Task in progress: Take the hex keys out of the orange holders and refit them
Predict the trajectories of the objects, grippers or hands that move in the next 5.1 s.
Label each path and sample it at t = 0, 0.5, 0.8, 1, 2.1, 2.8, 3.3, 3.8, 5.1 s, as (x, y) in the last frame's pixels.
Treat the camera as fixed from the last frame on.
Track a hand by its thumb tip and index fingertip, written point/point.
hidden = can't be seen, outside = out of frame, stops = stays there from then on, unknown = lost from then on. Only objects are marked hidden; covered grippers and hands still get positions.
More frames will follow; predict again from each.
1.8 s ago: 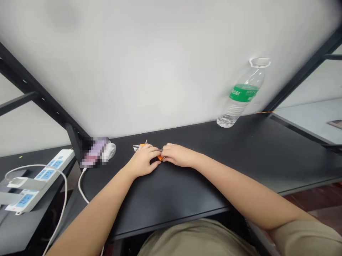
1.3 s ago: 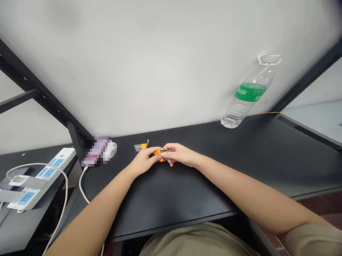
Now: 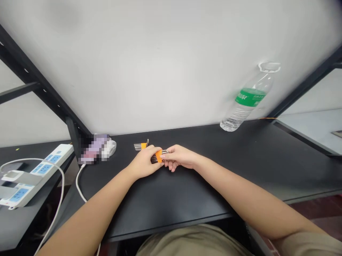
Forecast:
left hand: (163, 162)/(163, 156) (165, 164)/(164, 156) (166, 163)/(164, 155) (166, 164)/(163, 159) (163, 164)/(159, 159) (162, 163)/(160, 157) (162, 163)/(161, 153) (162, 162)/(160, 156) (160, 159)/(156, 157)
right hand: (162, 157)/(164, 162) (163, 160)/(167, 163) (163, 164)/(168, 163) (164, 164)/(167, 163) (164, 157)/(165, 153) (169, 156)/(167, 155) (168, 157)/(165, 154) (171, 153)/(170, 155) (169, 157)/(163, 151)

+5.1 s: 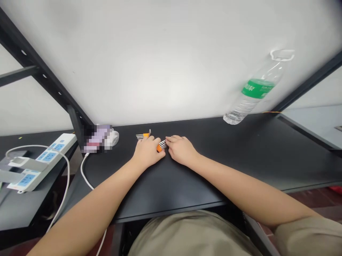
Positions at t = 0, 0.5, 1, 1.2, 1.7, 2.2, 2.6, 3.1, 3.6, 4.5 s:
bunch of silver hex keys: (164, 144) (165, 142) (171, 134) (171, 135) (172, 132) (177, 131) stops
bunch of silver hex keys: (142, 136) (142, 136) (142, 136) (148, 132) (145, 140) (146, 140) (145, 140) (147, 140) (153, 135) (150, 136)
left hand: (162, 150)/(158, 148) (162, 151)/(157, 148) (162, 148)/(157, 145) (148, 136)/(147, 135) (151, 143)/(149, 136) (152, 143)/(150, 136) (152, 142)/(150, 137) (153, 143)/(153, 138) (151, 142)/(150, 138) (149, 142)/(147, 139)
right hand: (171, 147)/(165, 142) (172, 143)/(167, 138) (179, 136)/(173, 131) (177, 137)/(170, 131) (174, 135)/(170, 131) (151, 137)/(147, 132) (155, 142)/(154, 144) (155, 141)/(154, 144) (158, 136)/(159, 140) (154, 137)/(156, 141)

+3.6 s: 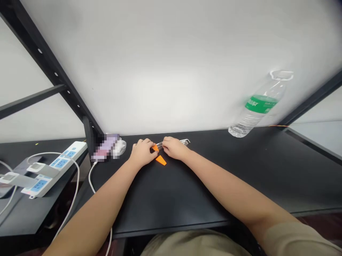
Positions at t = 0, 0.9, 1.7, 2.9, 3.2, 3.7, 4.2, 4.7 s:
orange hex key holder: (156, 149) (153, 150) (147, 150) hidden hidden hidden (146, 150) (147, 149)
left hand: (158, 152)/(156, 148) (156, 153)/(153, 149) (152, 152)/(150, 148) (155, 150)/(158, 150) (155, 149)/(157, 146) (155, 148)/(156, 146) (149, 151)/(146, 142) (150, 154)/(147, 149)
right hand: (165, 147)/(165, 150) (161, 148)/(162, 151) (165, 146)/(162, 146) (165, 146)/(161, 147) (165, 147)/(159, 148) (160, 150)/(159, 149) (163, 146)/(162, 147) (168, 167)/(165, 168)

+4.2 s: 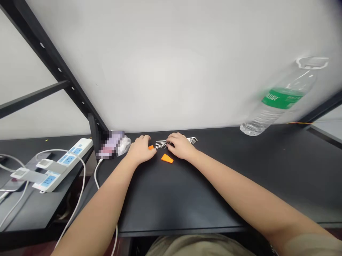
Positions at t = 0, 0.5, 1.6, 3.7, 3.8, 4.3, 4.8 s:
orange hex key holder: (167, 159) (169, 166) (172, 168) (172, 168) (172, 168) (177, 155) (171, 155)
orange hex key holder: (151, 148) (152, 147) (153, 144) (151, 139) stops
bunch of silver hex keys: (161, 144) (164, 144) (163, 142) (171, 139) stops
silver hex key: hidden hidden hidden hidden hidden (189, 137) (197, 136)
left hand: (154, 149)/(151, 140) (155, 152)/(151, 147) (155, 149)/(153, 142) (158, 139)/(154, 140) (172, 151)/(162, 150) (177, 161)/(175, 160) (177, 158)/(168, 158)
right hand: (168, 144)/(167, 144) (173, 166)/(170, 167) (168, 145)/(165, 144) (167, 175)/(170, 173) (181, 146)/(182, 147) (198, 136)/(195, 136) (206, 137)/(205, 136)

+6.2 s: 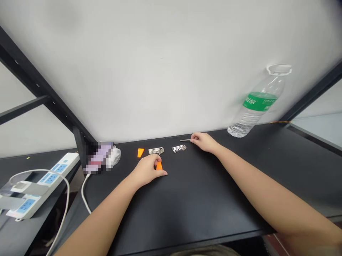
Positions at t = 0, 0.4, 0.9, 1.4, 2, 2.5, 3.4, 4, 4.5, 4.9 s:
orange hex key holder: (159, 166) (157, 158) (160, 158) (160, 158) (162, 158) (163, 160) (159, 160) (160, 161) stops
silver hex key: (186, 140) (184, 144) (170, 157) (168, 158) (166, 161) (168, 164) (165, 163) (166, 164) (166, 166) (168, 167)
silver hex key: hidden hidden hidden hidden hidden hidden (186, 147) (171, 161) stops
left hand: (166, 173)/(160, 164) (160, 160)/(161, 152) (163, 159)/(160, 157) (163, 159)/(161, 156) (165, 160)/(165, 152) (164, 166)/(166, 157) (161, 164)/(161, 162) (160, 164)/(161, 164) (161, 165)/(161, 165) (163, 166)/(164, 167)
right hand: (191, 141)/(193, 141) (189, 147)/(191, 147) (175, 159)/(178, 158) (172, 158)/(174, 158) (165, 163)/(168, 161) (177, 148)/(177, 149) (194, 149)/(193, 148) (175, 162)/(176, 161) (174, 161)/(176, 162) (172, 163)/(174, 163)

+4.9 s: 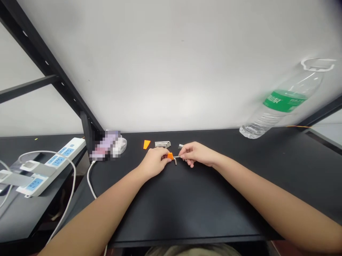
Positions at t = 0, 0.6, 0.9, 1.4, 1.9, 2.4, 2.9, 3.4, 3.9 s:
silver hex key: hidden hidden hidden (187, 144) (178, 153) (177, 157) (175, 156) (175, 156) (173, 154)
right hand: (180, 157)/(181, 158) (175, 161)/(175, 157) (178, 157)/(178, 158) (196, 148)/(195, 149) (185, 154)/(185, 155) (176, 158)/(175, 157) (193, 146)/(190, 147) (197, 150)/(197, 151) (198, 155)/(198, 154)

